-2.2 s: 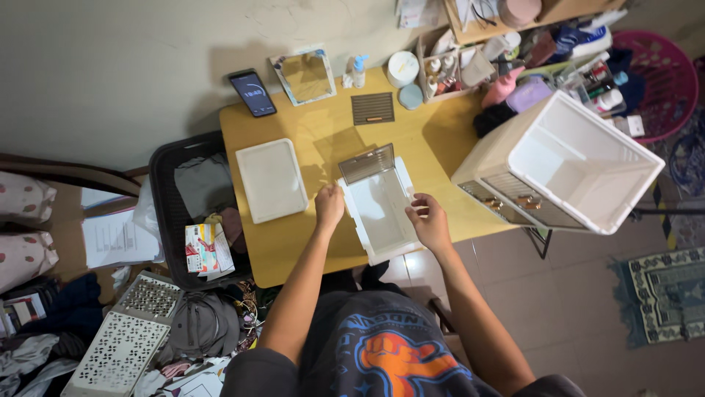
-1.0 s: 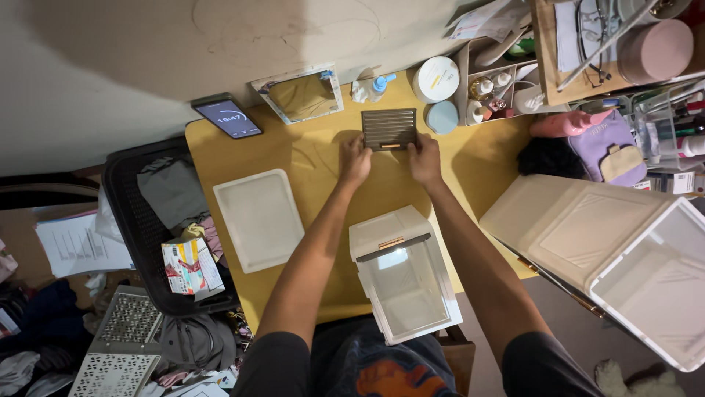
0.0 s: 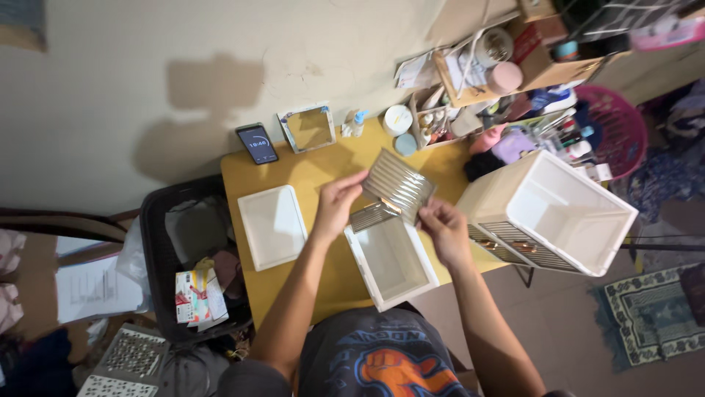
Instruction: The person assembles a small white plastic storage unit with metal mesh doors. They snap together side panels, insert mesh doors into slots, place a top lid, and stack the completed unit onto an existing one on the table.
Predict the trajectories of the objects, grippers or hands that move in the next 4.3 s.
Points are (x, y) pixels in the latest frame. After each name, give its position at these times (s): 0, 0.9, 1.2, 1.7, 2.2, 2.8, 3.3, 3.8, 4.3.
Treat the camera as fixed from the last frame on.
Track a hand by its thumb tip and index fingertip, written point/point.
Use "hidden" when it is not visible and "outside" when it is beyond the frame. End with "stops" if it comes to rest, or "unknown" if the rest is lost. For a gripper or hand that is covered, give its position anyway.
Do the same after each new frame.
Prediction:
white plastic storage box: (390, 256) (390, 256) (390, 256) (390, 256) (385, 252) (385, 253) (382, 252) (384, 250) (379, 247)
slatted door with copper handle: (398, 186) (423, 289) (416, 294) (398, 275) (404, 276) (407, 277) (406, 277) (403, 279) (388, 286)
left hand: (360, 188)/(366, 172) (403, 288)/(403, 273) (402, 293)/(405, 278) (383, 282)/(379, 273) (388, 281)/(386, 273) (392, 281)/(390, 274) (390, 280)/(388, 273) (391, 284)/(389, 273) (372, 294)/(365, 286)
right hand: (424, 210)/(426, 210) (431, 292)/(428, 290) (431, 285)/(430, 276) (432, 280)/(433, 271) (429, 286)/(430, 277) (428, 286)/(430, 277) (427, 286)/(429, 277) (410, 289)/(428, 255) (392, 290)/(389, 274)

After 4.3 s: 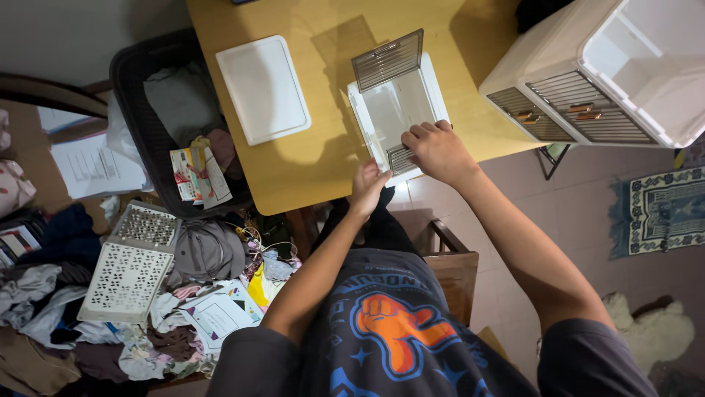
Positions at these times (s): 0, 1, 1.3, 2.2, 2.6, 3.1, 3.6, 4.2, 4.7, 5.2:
white plastic storage box: (397, 116) (397, 112) (398, 112) (396, 112) (395, 112) (396, 112) (399, 115) (406, 124) (401, 123) (410, 133)
slatted door with copper handle: (388, 60) (388, 60) (388, 60) (388, 60) (388, 60) (388, 60) (388, 60) (388, 60) (388, 60) (411, 73)
left hand: (387, 171)/(379, 163) (382, 166)/(388, 159) (384, 166)/(389, 160) (386, 169)/(387, 163) (384, 168)/(387, 162) (384, 169)/(387, 163) (377, 159)/(384, 151) (377, 153)/(386, 150) (379, 153)/(379, 150) (373, 110)/(364, 95)
right hand: (412, 163)/(409, 144) (409, 156)/(403, 143) (411, 154)/(405, 143) (417, 147)/(405, 141) (414, 149)/(404, 141) (418, 149)/(402, 143) (404, 159)/(399, 138) (402, 160)/(394, 131) (399, 162)/(399, 119) (441, 79)/(459, 45)

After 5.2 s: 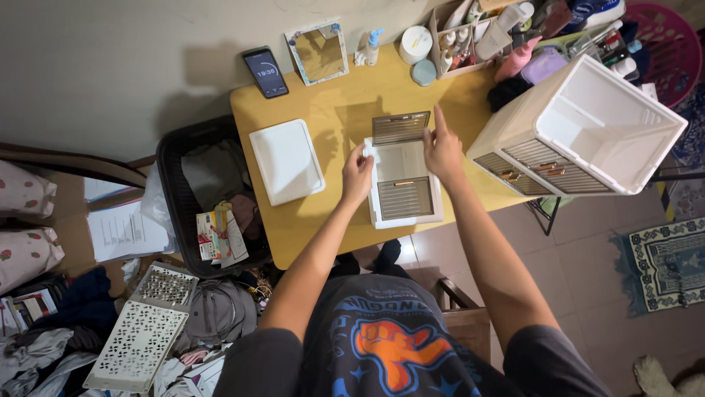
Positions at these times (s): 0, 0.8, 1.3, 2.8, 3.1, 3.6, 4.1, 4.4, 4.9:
white plastic storage box: (403, 179) (402, 177) (402, 176) (437, 163) (448, 165) (479, 169) (477, 171) (521, 170) (650, 107)
slatted door with copper handle: (405, 198) (404, 196) (404, 196) (459, 212) (471, 218) hidden hidden hidden (602, 180)
slatted door with copper handle: (400, 128) (404, 154) (406, 156) hidden hidden hidden hidden hidden (657, 111)
left hand: (372, 159)/(364, 148) (381, 169)/(372, 165) (379, 174)/(367, 170) (448, 215)/(454, 203) (464, 225)/(473, 213) (499, 242)/(506, 227) (405, 162)/(413, 152) (455, 132)/(467, 125) (560, 64)/(564, 75)
right hand: (425, 133)/(437, 108) (425, 166)/(433, 158) (425, 169)/(432, 163) (481, 164)/(463, 159) (488, 165)/(472, 156) (486, 171)/(474, 157) (521, 182)/(509, 166) (575, 203)/(563, 185) outside/(689, 146)

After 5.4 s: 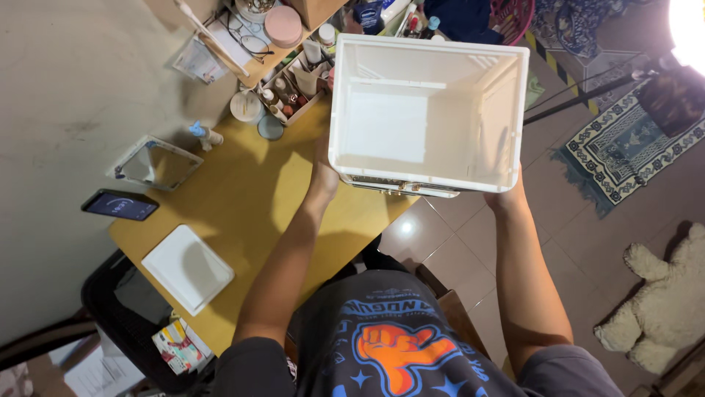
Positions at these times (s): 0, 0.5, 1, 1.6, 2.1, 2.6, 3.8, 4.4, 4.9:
slatted door with copper handle: (427, 189) hidden hidden hidden (447, 176) hidden hidden hidden hidden
slatted door with copper handle: (374, 181) hidden hidden hidden (377, 214) hidden hidden hidden hidden
left hand: (337, 129)/(355, 127) (344, 126)/(356, 105) (340, 116)/(348, 96) (351, 73)/(365, 56) (360, 70)/(375, 53) (364, 88)/(336, 39) (387, 115)/(357, 60) (395, 143)/(366, 82) (410, 194)/(406, 158)
right hand: (507, 140)/(489, 128) (509, 138)/(490, 121) (520, 130)/(492, 114) (526, 78)/(510, 66) (535, 74)/(513, 68) (524, 85)/(553, 47) (482, 117)/(528, 70) (445, 143)/(494, 97) (426, 179)/(448, 138)

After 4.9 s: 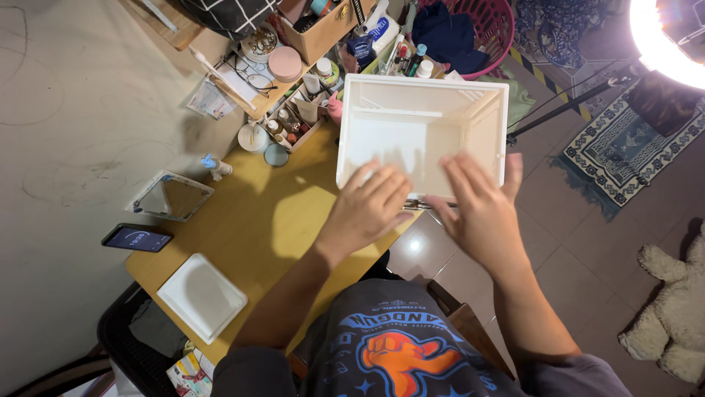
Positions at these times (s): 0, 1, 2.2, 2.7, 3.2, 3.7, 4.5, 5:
white plastic storage box: (423, 139) (424, 149) (360, 184) (322, 183) (321, 188) (299, 188) stops
two-tier white storage cabinet: hidden (394, 213) (381, 239) (354, 230) (357, 227) (315, 220) stops
left hand: (413, 215)/(407, 181) (337, 200)/(321, 167) (303, 239)/(303, 213) (278, 251)/(284, 233) (264, 259)/(272, 234) (251, 280)/(251, 257) (206, 341)/(201, 337) (217, 329)/(210, 336)
right hand: (428, 200)/(445, 161) (508, 212)/(527, 185) (409, 191)/(403, 179) (378, 178)/(368, 173) (379, 175)/(368, 167) (403, 186)/(399, 178) (256, 309)/(260, 293) (244, 296)/(247, 282)

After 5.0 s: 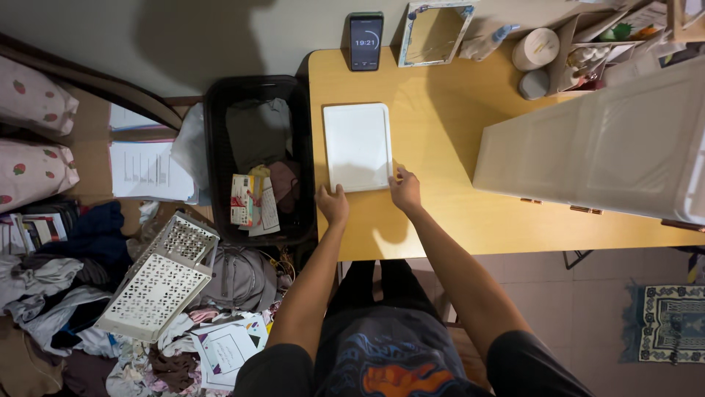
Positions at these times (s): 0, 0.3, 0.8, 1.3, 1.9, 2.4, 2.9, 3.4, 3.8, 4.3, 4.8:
white plastic lid: (358, 147) (359, 148) (376, 158) (449, 236) (648, 331) outside outside outside outside outside outside
left hand: (339, 183)/(321, 182) (337, 187)/(336, 183) (328, 187)/(324, 179) (375, 201)/(378, 184) (556, 235)/(565, 211) outside outside outside outside outside outside
right hand: (390, 178)/(398, 169) (387, 181)/(389, 175) (398, 203)/(403, 194) (542, 251)/(549, 230) outside outside outside outside outside outside outside

